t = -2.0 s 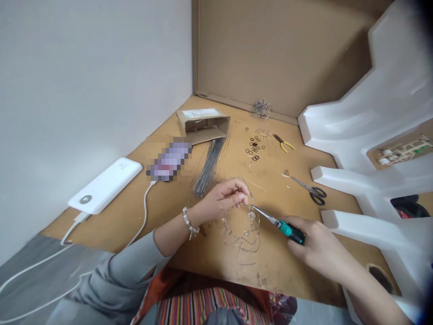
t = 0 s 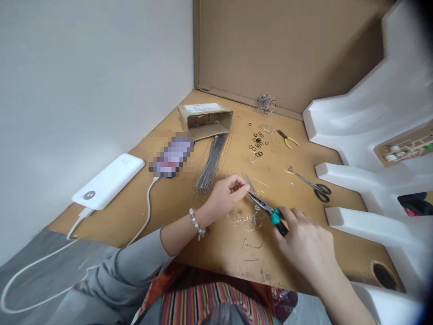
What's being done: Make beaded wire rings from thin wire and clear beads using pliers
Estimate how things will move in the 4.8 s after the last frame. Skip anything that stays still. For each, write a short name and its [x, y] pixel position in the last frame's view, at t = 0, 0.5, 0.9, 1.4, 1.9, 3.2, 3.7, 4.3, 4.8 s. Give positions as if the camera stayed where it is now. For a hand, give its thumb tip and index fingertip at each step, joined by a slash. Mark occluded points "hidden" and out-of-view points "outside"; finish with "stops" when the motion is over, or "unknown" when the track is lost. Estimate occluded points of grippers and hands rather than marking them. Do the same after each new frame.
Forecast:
right hand: [277, 222]/[279, 216] [276, 219]/[279, 216] [275, 220]/[278, 212] [277, 219]/[281, 209] [277, 220]/[282, 214] [283, 214]/[284, 209] [283, 214]/[287, 210] [282, 214]/[289, 212] [285, 215]/[289, 216]

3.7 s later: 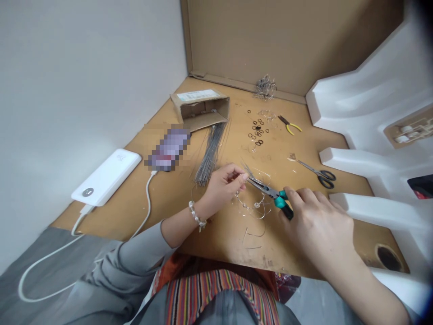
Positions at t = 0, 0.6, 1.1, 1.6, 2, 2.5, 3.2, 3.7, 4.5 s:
green-handled needle-nose pliers: [278, 199] [277, 197] [274, 196] [275, 196] [284, 207] [294, 198] [294, 193] stops
beaded wire ring: [249, 195] [248, 194] [247, 194] [247, 193] [247, 190] [249, 191] [243, 185] [249, 182] [256, 182]
left hand: [248, 176]/[244, 180] [249, 177]/[247, 181] [247, 175]/[245, 178] [247, 176]/[246, 180] [246, 171]/[243, 174] [247, 170]/[244, 173] [245, 167]/[243, 170] [246, 169]/[246, 169] [244, 171]/[246, 169]
right hand: [285, 203]/[290, 198] [284, 203]/[291, 200] [287, 203]/[291, 204] [292, 201]/[293, 206] [291, 213]/[293, 204] [291, 203]/[300, 201] [264, 177]/[250, 181] [260, 185]/[253, 177] [269, 177]/[263, 175]

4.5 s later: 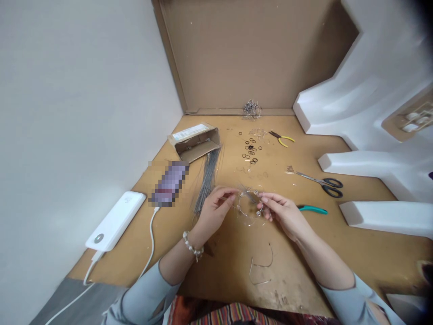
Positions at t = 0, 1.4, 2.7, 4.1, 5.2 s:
beaded wire ring: [250, 206] [255, 218] [256, 217] [250, 212] [249, 216]
left hand: [235, 197]/[239, 193] [245, 203]/[243, 203] [242, 205]/[242, 204] [239, 200]/[237, 200] [240, 208]/[246, 204]
right hand: [262, 198]/[258, 196] [259, 200]/[259, 204] [260, 201]/[260, 204] [262, 199]/[259, 196] [257, 213]/[254, 209]

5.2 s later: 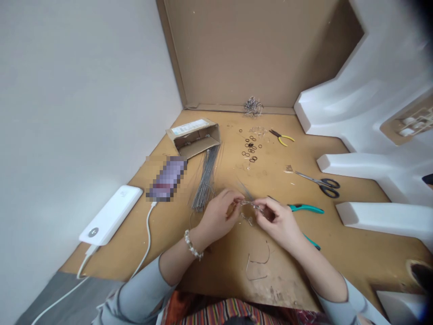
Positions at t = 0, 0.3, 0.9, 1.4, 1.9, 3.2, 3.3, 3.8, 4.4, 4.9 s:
beaded wire ring: [248, 213] [248, 219] [244, 215] [242, 216] [238, 226] stops
left hand: [239, 205]/[245, 201] [243, 206]/[246, 206] [239, 198]/[237, 201] [240, 203]/[242, 205] [236, 212]/[238, 215] [255, 171]/[257, 175] [253, 170]/[255, 173] [255, 179]/[254, 177] [253, 172]/[252, 171] [259, 169]/[255, 172]
right hand: [256, 211]/[253, 207] [255, 214]/[252, 211] [254, 209]/[254, 208] [251, 211]/[252, 213] [266, 191]/[265, 193] [257, 173]/[261, 175] [256, 174]/[260, 175] [258, 182]/[259, 179] [258, 174]/[260, 173] [257, 173]/[258, 173]

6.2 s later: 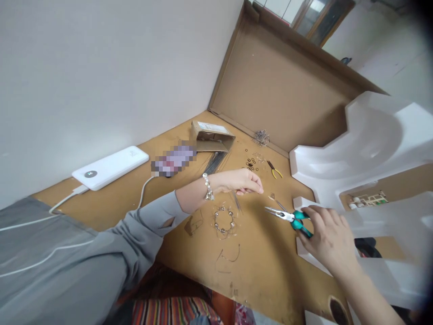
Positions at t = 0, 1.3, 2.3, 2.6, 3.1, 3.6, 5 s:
green-handled needle-nose pliers: [296, 219] [299, 211] [299, 209] [297, 209] [295, 209] hidden [315, 209]
short thin wire piece: [268, 197] [263, 198] [264, 198] [263, 198] [264, 197] [274, 198] [257, 193]
left hand: [265, 194]/[259, 193] [266, 199]/[257, 197] [265, 199]/[256, 198] [264, 200]/[256, 197] [264, 198]/[258, 196] [272, 201]/[268, 201] [259, 189]/[251, 193]
right hand: [300, 224]/[302, 210] [307, 208]/[308, 198] [310, 206]/[309, 198] [307, 206]/[306, 199] [307, 210]/[303, 201] unknown

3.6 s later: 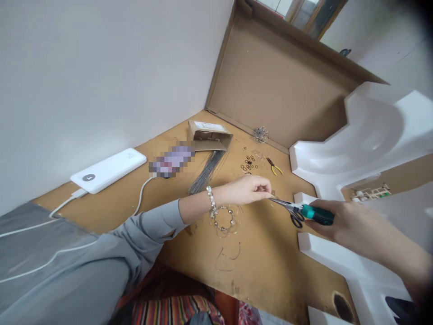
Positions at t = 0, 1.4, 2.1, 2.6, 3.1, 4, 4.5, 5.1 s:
green-handled needle-nose pliers: hidden [313, 204] [287, 202] [286, 201] [288, 201] [290, 210] [271, 224] [258, 224]
short thin wire piece: [273, 195] [256, 190] [260, 186] [260, 187] [260, 187] [274, 195] [263, 181] [258, 195]
left hand: [270, 197]/[266, 198] [258, 187]/[250, 191] [259, 191]/[252, 194] [259, 191]/[252, 193] [259, 191]/[252, 194] [263, 193]/[258, 197] [256, 183]/[246, 186] [254, 197]/[244, 199]

